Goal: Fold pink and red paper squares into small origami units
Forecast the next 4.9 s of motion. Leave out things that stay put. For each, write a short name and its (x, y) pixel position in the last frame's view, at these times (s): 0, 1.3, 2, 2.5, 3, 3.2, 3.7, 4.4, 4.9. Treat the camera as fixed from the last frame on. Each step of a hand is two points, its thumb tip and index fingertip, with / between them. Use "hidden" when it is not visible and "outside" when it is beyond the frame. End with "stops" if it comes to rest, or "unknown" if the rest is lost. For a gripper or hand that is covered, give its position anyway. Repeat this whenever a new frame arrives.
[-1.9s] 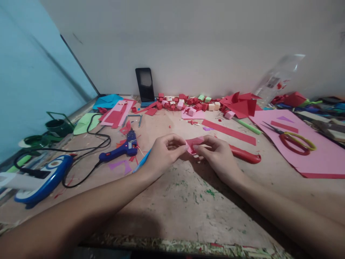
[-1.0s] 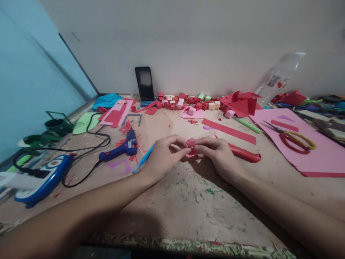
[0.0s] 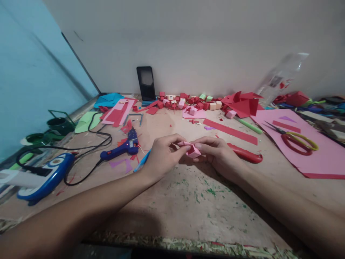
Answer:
left hand: (190, 146)/(191, 148) (183, 148)/(189, 150) (190, 154)/(194, 154) (185, 152)/(195, 153) (188, 147)/(190, 149) (188, 148)/(189, 150) (190, 153)/(188, 157) (192, 145)/(192, 149) (194, 150)/(193, 150)
right hand: (193, 145)/(192, 146) (192, 147)/(189, 145) (193, 150)/(194, 154) (193, 150)/(195, 153) (195, 145)/(192, 146) (193, 146)/(190, 148) (195, 154)/(189, 156) (192, 148)/(192, 153) (192, 148)/(194, 149)

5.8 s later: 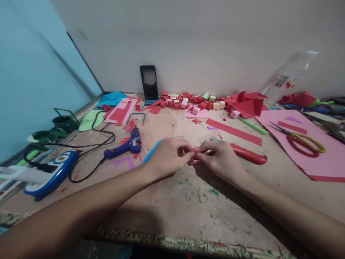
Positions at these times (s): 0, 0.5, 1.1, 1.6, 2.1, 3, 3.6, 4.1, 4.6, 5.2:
small pink folded paper cube: (195, 155) (193, 146) (197, 147) (196, 150) (197, 149) (200, 146) (197, 152) (195, 154) (193, 152) (191, 152)
left hand: (192, 154)/(195, 158) (194, 143)/(192, 151) (191, 143)/(190, 145) (190, 145)/(190, 149) (190, 145)/(193, 149) (196, 146)/(199, 148) (196, 149)/(201, 150) (191, 149)/(196, 152) (186, 147)/(190, 153) (183, 150)/(185, 155)
right hand: (195, 153)/(194, 158) (201, 136)/(198, 140) (198, 142)/(197, 143) (196, 144)/(194, 146) (197, 143)/(196, 144) (200, 140)/(200, 143) (196, 145)/(196, 148) (194, 148)/(197, 152) (194, 150)/(195, 150) (190, 151)/(192, 151)

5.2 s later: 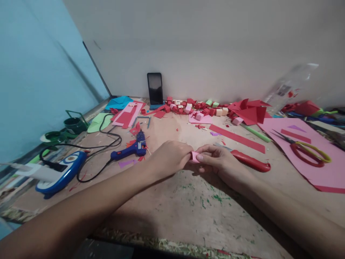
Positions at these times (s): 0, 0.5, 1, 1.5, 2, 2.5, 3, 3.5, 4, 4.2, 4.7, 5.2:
small pink folded paper cube: (195, 157) (196, 157) (195, 158) (198, 152) (198, 152) (197, 153) (196, 156) (195, 158) (198, 151) (200, 150) (198, 152) (201, 151)
left hand: (187, 154)/(189, 160) (189, 154)/(190, 159) (188, 153)/(191, 160) (193, 148)/(196, 152) (190, 149)/(194, 154) (191, 151)/(194, 154) (192, 151)/(192, 156) (196, 153)/(197, 158) (196, 146)/(199, 148) (200, 155)/(201, 155) (197, 156)/(202, 159) (196, 158)/(199, 156)
right hand: (195, 156)/(196, 156) (196, 156)/(197, 155) (195, 157)/(197, 155) (200, 149)/(201, 151) (200, 149)/(201, 151) (199, 150)/(199, 152) (197, 153)/(192, 152) (196, 155)/(193, 156) (200, 148)/(194, 149) (201, 147)/(196, 147) (201, 149)/(197, 147) (203, 147)/(198, 148)

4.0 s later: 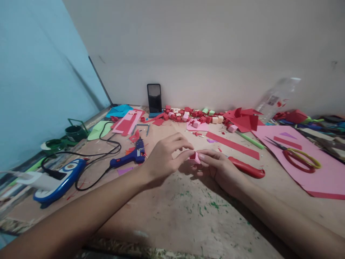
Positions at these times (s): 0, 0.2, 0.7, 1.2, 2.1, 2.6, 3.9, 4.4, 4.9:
left hand: (193, 153)/(196, 155) (197, 162)/(198, 162) (194, 163)/(199, 166) (194, 165)/(196, 163) (196, 167)/(195, 174) (193, 167)/(193, 175) (197, 168)/(197, 175) (199, 160)/(198, 167) (201, 161)/(200, 169)

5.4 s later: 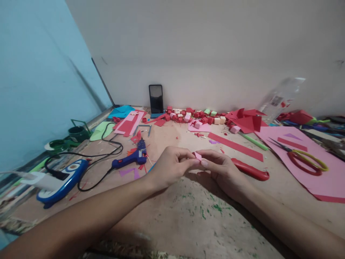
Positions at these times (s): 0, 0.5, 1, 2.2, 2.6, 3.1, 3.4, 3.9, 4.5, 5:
small pink folded paper cube: (198, 157) (201, 158) (201, 158) (196, 162) (198, 160) (198, 160) (199, 160) (193, 158) (198, 164) (198, 164)
left hand: (200, 162)/(200, 170) (203, 164)/(198, 161) (204, 171)/(201, 154) (198, 164)/(200, 160) (199, 165)/(200, 158) (197, 165)/(200, 158) (195, 164)/(198, 161) (191, 162)/(193, 161) (197, 166)/(199, 161) (196, 167)/(201, 164)
right hand: (199, 162)/(197, 154) (200, 157)/(199, 154) (204, 158)/(201, 148) (197, 162)/(193, 154) (198, 159)/(193, 153) (199, 157)/(194, 152) (199, 158)/(195, 152) (196, 160)/(193, 165) (194, 164)/(197, 173) (192, 166)/(197, 175)

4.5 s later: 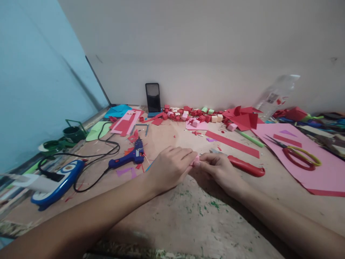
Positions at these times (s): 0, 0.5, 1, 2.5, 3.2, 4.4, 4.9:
left hand: (194, 164)/(196, 159) (193, 165)/(198, 162) (194, 166)/(200, 162) (193, 164)/(199, 154) (193, 164)/(199, 154) (195, 166)/(200, 159) (199, 169)/(200, 164)

